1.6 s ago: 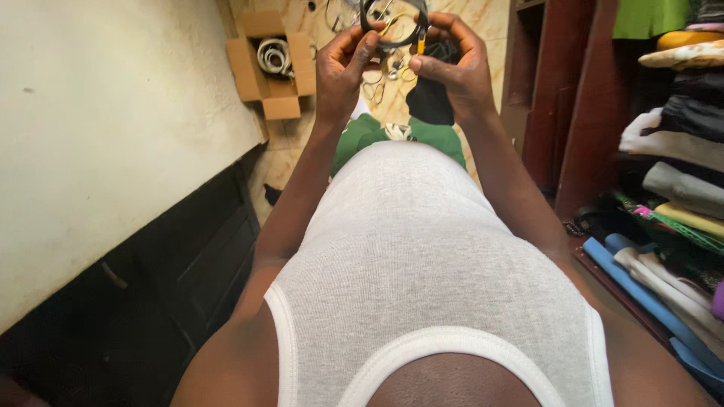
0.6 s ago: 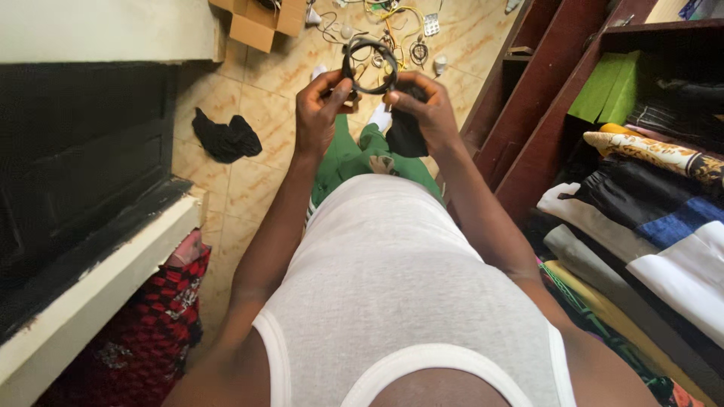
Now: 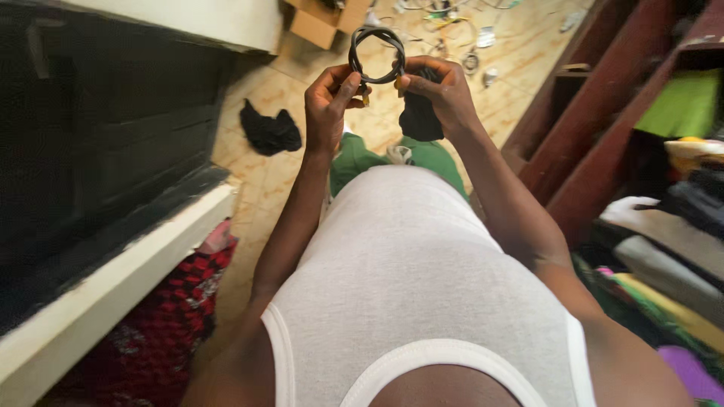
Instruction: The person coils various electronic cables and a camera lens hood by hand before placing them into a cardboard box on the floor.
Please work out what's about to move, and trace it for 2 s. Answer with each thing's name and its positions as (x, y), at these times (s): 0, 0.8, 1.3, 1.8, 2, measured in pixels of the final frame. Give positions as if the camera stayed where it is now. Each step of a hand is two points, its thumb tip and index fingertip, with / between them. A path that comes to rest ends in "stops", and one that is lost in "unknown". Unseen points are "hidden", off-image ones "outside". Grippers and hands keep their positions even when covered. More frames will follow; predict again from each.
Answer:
coiled black cable with yellow plugs: (377, 55) (254, 54) outside outside outside
small black cloth: (421, 111) (286, 114) (304, 42) outside outside
left hand: (355, 77)/(358, 72) (236, 75)/(242, 68) outside outside outside
right hand: (402, 81)/(399, 71) (272, 82)/(271, 70) (286, 8)/outside outside outside

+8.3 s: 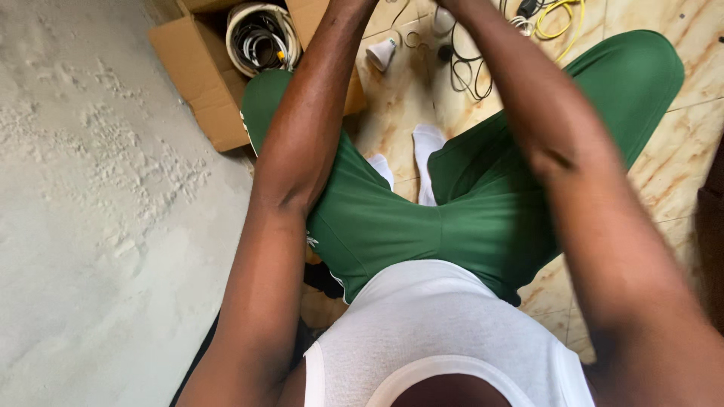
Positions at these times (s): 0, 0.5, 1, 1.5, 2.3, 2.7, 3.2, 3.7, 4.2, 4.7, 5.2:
thin dark wire: hidden hidden (478, 12) outside hidden hidden hidden hidden hidden hidden hidden

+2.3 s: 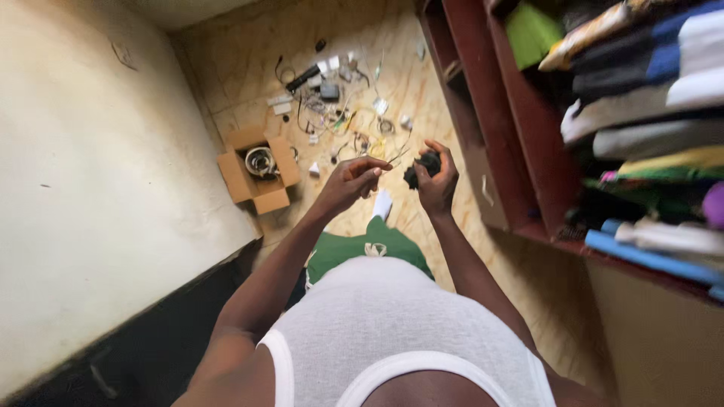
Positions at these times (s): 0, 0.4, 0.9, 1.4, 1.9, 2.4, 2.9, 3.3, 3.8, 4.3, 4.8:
small black cloth: (422, 168) (420, 143) (372, 141) (379, 104) (382, 69) (384, 60) (394, 62) (406, 46) (370, 60) (371, 68) (377, 76)
thin dark wire: (395, 157) (393, 155) (382, 133) (371, 110) (359, 87) (361, 74) (362, 59) (366, 61) (356, 66) (346, 70) (335, 75)
left hand: (380, 170)/(389, 168) (391, 162)/(396, 140) (370, 154)/(370, 121) (371, 118)/(383, 85) (373, 91)/(363, 64) (367, 91)/(363, 75) (356, 72)/(365, 57) (362, 73)/(367, 58) (362, 78)/(369, 79) (354, 78)/(363, 84) (308, 65)/(316, 77)
right hand: (418, 164)/(427, 145) (434, 132)/(423, 115) (374, 155)/(377, 114) (372, 110)/(370, 108) (375, 76)/(372, 70) (378, 50)/(373, 51) (408, 40)/(386, 53) (409, 33)/(398, 38) (363, 73)/(352, 44) (363, 79)/(361, 67) (373, 86)/(370, 75)

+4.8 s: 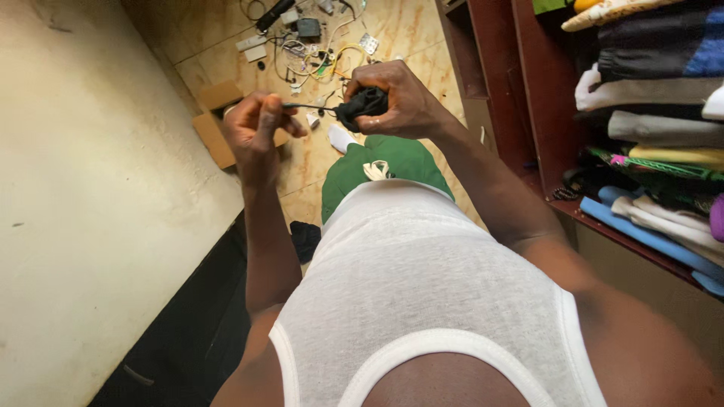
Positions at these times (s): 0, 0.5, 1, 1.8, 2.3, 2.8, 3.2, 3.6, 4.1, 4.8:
small black cloth: (362, 105) (357, 99) (357, 102) (345, 103) (354, 98) (351, 98) (349, 103) (345, 103) (350, 99) (354, 98)
thin dark wire: (310, 107) (327, 98) (298, 86) (304, 88) (293, 92) (293, 92) (296, 91) (301, 95) (286, 82) (302, 85)
left hand: (274, 100)/(286, 108) (325, 98)/(320, 92) (267, 77)/(259, 71) (306, 92)/(316, 86) (318, 100)/(330, 88) (301, 90)/(319, 79) (257, 83)/(273, 68) (280, 90)/(302, 85) (287, 112)/(321, 90) (320, 94)/(334, 82)
right hand: (357, 121)/(353, 102) (347, 114)/(345, 99) (343, 113)/(343, 98) (331, 117)/(331, 100) (334, 113)/(332, 100) (334, 111)/(334, 95) (335, 115)/(333, 100) (332, 116)/(332, 102) (335, 112)/(337, 96) (339, 111)/(341, 95)

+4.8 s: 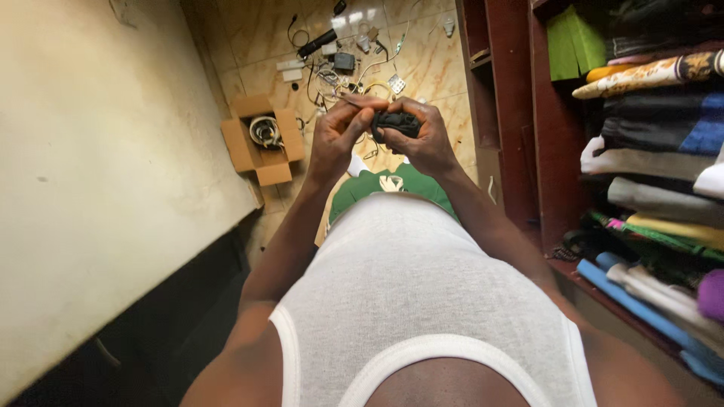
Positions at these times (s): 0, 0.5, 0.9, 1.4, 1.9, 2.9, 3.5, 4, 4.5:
small black cloth: (396, 124) (401, 124) (388, 136) (382, 134) (364, 137) (370, 143) (388, 135) (379, 137) (377, 134)
thin dark wire: (354, 104) (353, 103) (339, 111) (335, 112) (325, 120) (337, 131) (342, 106) stops
left hand: (369, 114)/(382, 107) (364, 113)/(379, 104) (324, 107)/(339, 99) (343, 122)/(350, 100) (329, 130)/(343, 120) (312, 108)/(335, 103) (326, 109)/(349, 107) (317, 91)/(332, 91) (325, 91)/(340, 89)
right hand: (381, 133)/(384, 120) (385, 134)/(389, 120) (377, 147)/(378, 133) (372, 142)/(371, 129) (354, 147)/(352, 133) (357, 150)/(360, 136) (372, 142)/(377, 129) (365, 145)/(368, 130) (363, 142)/(366, 127)

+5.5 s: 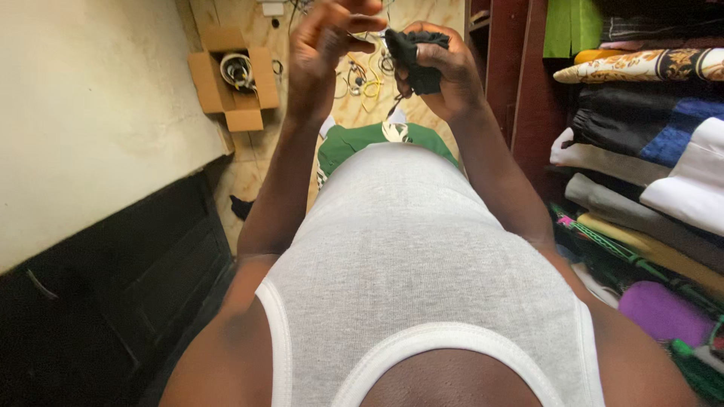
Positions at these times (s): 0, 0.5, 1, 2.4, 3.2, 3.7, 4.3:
small black cloth: (416, 59) (405, 63) (436, 57) (423, 67) (415, 76) (446, 47) (386, 41)
thin dark wire: (385, 45) (366, 36) (347, 21) (397, 49) (380, 45) (364, 17) hidden
left hand: (338, 26)/(362, 13) (338, 26)/(361, 24) (307, 11)/(333, 5) (388, 53)/(390, 42) (365, 22)/(362, 17) (355, 17)/(366, 6) (382, 41)/(376, 25)
right hand: (421, 52)/(401, 45) (416, 45)/(388, 41) (451, 35)/(427, 34) (402, 62)/(404, 54) (391, 82)/(401, 74) (426, 46)/(436, 30) (414, 47)/(385, 7)

